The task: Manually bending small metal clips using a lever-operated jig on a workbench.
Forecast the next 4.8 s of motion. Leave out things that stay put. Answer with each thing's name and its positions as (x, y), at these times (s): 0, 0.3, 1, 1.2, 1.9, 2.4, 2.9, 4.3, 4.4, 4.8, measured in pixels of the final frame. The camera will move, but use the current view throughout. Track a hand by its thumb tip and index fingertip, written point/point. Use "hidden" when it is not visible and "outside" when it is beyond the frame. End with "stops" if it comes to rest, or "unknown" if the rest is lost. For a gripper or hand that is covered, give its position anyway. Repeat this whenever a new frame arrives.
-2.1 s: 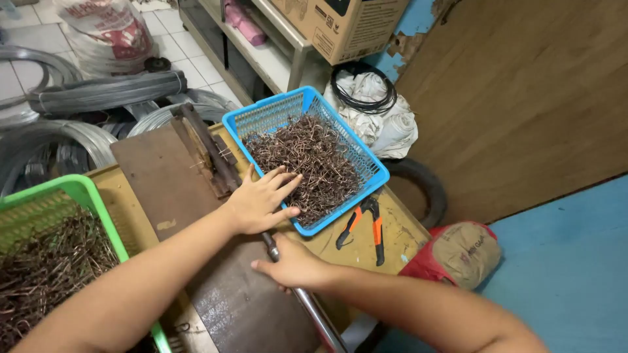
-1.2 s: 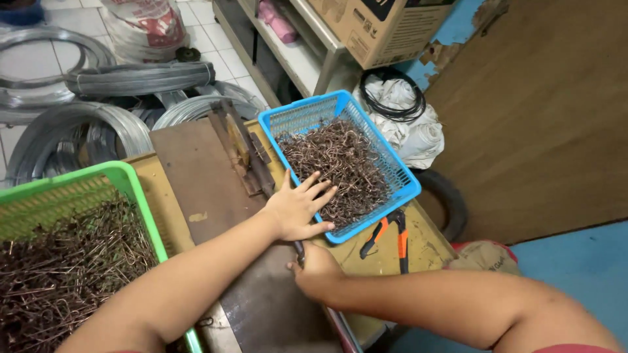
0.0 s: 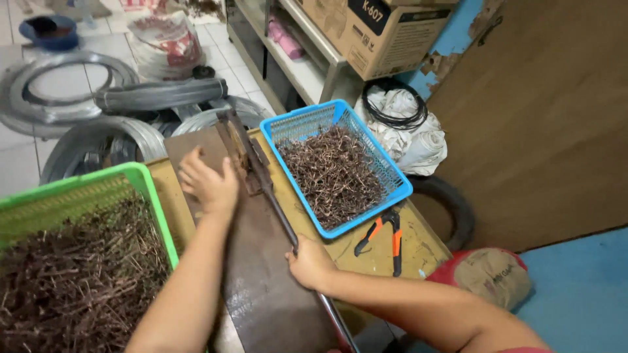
long metal jig lever: (293, 242) (290, 242) (298, 239) (297, 217) (296, 220) (296, 221) (296, 246) stops
small copper wire clip: hidden hidden (234, 170) (237, 175) (237, 175) (244, 178) (203, 182) hidden hidden hidden
left hand: (226, 162)/(200, 150) (228, 164)/(234, 161) (227, 169)/(226, 168) (232, 175)/(231, 171) (234, 179)/(235, 174) (236, 180)/(235, 175) (185, 177)/(189, 177) (157, 264)/(139, 251) (156, 265)/(141, 251) (135, 261)/(141, 256)
right hand: (288, 252)/(296, 254) (284, 255)/(293, 233) (287, 256)/(297, 212) (284, 232)/(295, 192) (284, 235)/(293, 197) (286, 235)/(294, 196) (284, 257)/(293, 219) (286, 254)/(286, 219) stops

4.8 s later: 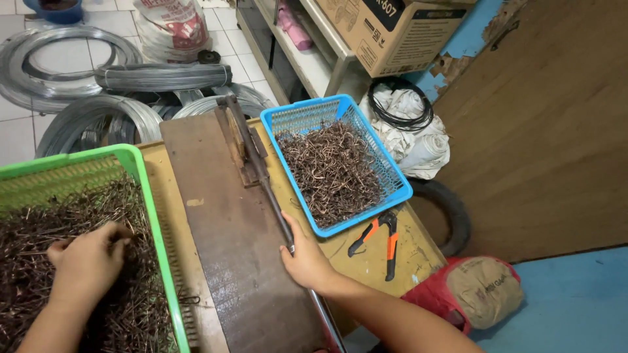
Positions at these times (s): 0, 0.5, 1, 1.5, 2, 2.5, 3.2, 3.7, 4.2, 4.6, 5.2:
small copper wire clip: hidden (97, 230) (102, 211) (203, 164) (229, 154) (233, 150) (243, 151) (242, 149) (233, 148) stops
left hand: (123, 244)/(130, 239) (89, 227)/(89, 229) (100, 226)/(101, 224) (199, 171)/(193, 165) (222, 158)/(221, 157) (229, 151)/(228, 145) (231, 154)/(233, 163) (231, 154)/(234, 162) (263, 158)/(232, 132) (312, 211)/(321, 170) (317, 216)/(327, 178)
right hand: (282, 245)/(282, 210) (282, 246)/(283, 211) (280, 248)/(282, 212) (278, 257)/(280, 210) (279, 248)/(279, 200) (278, 245)/(279, 199) (278, 249)/(282, 208) (277, 248)/(279, 207) (279, 250)/(288, 217) (279, 251)/(284, 224) (278, 252)/(286, 229)

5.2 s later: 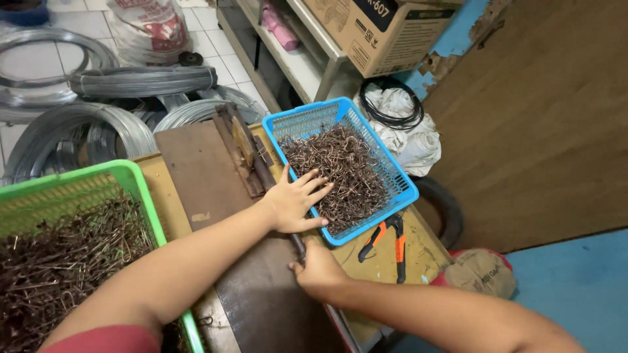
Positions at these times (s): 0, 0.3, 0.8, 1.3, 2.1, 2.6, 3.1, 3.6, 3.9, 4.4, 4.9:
long metal jig lever: (298, 247) (298, 246) (298, 246) (299, 247) (298, 253) (299, 257) (309, 246) (313, 243) (315, 242) (307, 258) (304, 256)
small copper wire clip: (245, 160) (245, 160) (245, 160) (245, 160) (245, 160) (239, 170) (237, 173) (244, 179) (251, 197) (232, 165) hidden
left hand: (329, 223)/(335, 183) (328, 221)/(332, 182) (329, 223)/(334, 179) (326, 222)/(331, 182) (229, 162)/(217, 150) (230, 163)/(227, 157) (229, 163)/(232, 161) (231, 178)/(234, 173) (234, 187)/(239, 187) (213, 155)/(214, 160) (161, 181)/(164, 158)
right hand: (291, 262)/(296, 237) (296, 260)/(293, 246) (301, 263)/(293, 253) (298, 257)/(294, 250) (291, 269)/(291, 225) (292, 276)/(289, 231) (307, 278)/(297, 221) (309, 269)/(300, 214) (311, 267)/(303, 216) (305, 275)/(300, 232) (305, 274)/(299, 232)

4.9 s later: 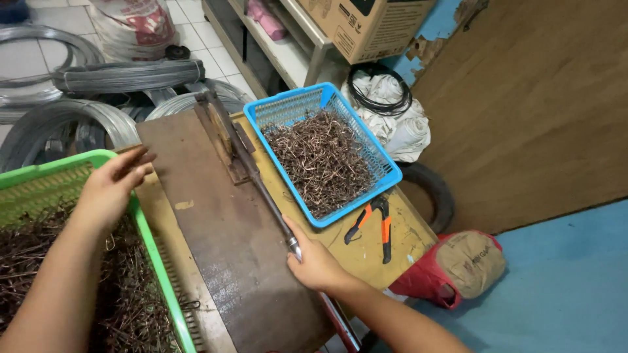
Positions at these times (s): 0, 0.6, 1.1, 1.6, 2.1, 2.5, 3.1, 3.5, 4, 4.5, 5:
long metal jig lever: (289, 238) (289, 238) (290, 238) (290, 238) (290, 238) (290, 239) (290, 239) (290, 240) (287, 236) (292, 222) (294, 225)
small copper wire clip: hidden hidden hidden hidden hidden hidden (89, 232) (90, 240) (203, 214) (215, 155) (223, 148)
left hand: (143, 169)/(145, 147) (134, 269)/(114, 244) (129, 265)/(124, 253) (88, 250)/(73, 237) (81, 249)/(77, 236) (118, 272)/(125, 258) (84, 252)/(77, 228) (80, 254)/(85, 248) (191, 212)/(196, 204) (210, 158)/(213, 161) (220, 149)/(217, 143)
right hand: (291, 255)/(284, 215) (286, 255)/(284, 216) (285, 256)/(282, 218) (286, 256)/(282, 216) (286, 257)/(282, 217) (285, 258)/(282, 215) (285, 258)/(283, 216) (284, 257)/(283, 216) (280, 250)/(282, 216) (287, 239)/(283, 201) (287, 238)/(284, 202)

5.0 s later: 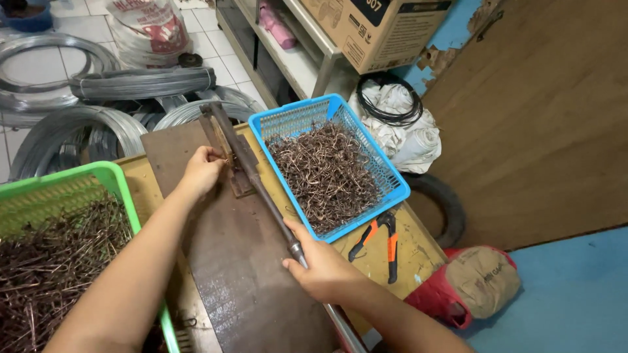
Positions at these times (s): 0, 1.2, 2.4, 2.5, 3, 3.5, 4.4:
left hand: (223, 161)/(221, 154) (221, 164)/(222, 165) (324, 220)/(328, 182) (323, 221)/(329, 183) (324, 223)/(328, 185) (324, 224)/(329, 184) (213, 161)/(197, 150)
right hand: (286, 260)/(284, 220) (281, 265)/(283, 220) (271, 274)/(284, 239) (276, 272)/(288, 244) (286, 269)/(290, 260) (293, 274)/(285, 256) (280, 264)/(292, 239)

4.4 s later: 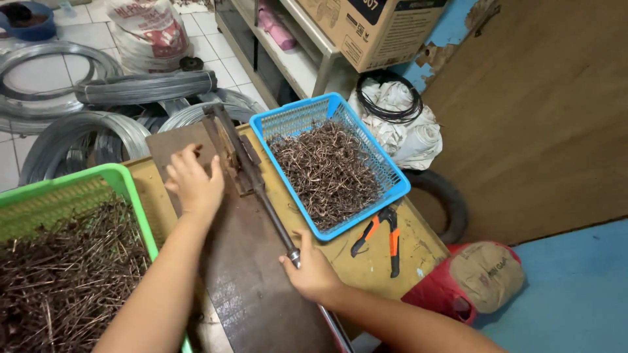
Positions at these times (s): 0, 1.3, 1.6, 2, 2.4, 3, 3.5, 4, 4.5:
long metal jig lever: (290, 249) (292, 219) (296, 229) (295, 251) stops
small copper wire clip: (232, 159) (225, 167) (234, 187) (187, 188) hidden hidden hidden hidden hidden
small copper wire clip: hidden hidden hidden hidden hidden hidden hidden (129, 272) (99, 259)
left hand: (215, 159)/(199, 148) (217, 170)/(217, 167) (223, 188)/(222, 183) (170, 183)/(174, 183) (169, 145)/(198, 126) (137, 255)/(83, 234) (147, 292)/(142, 279) (134, 282)/(130, 263) (79, 267)/(94, 260)
right hand: (282, 258)/(294, 233) (282, 237)/(291, 193) (286, 248)/(294, 202) (286, 256)/(298, 226) (285, 256)/(297, 226) (282, 265)/(282, 225) stops

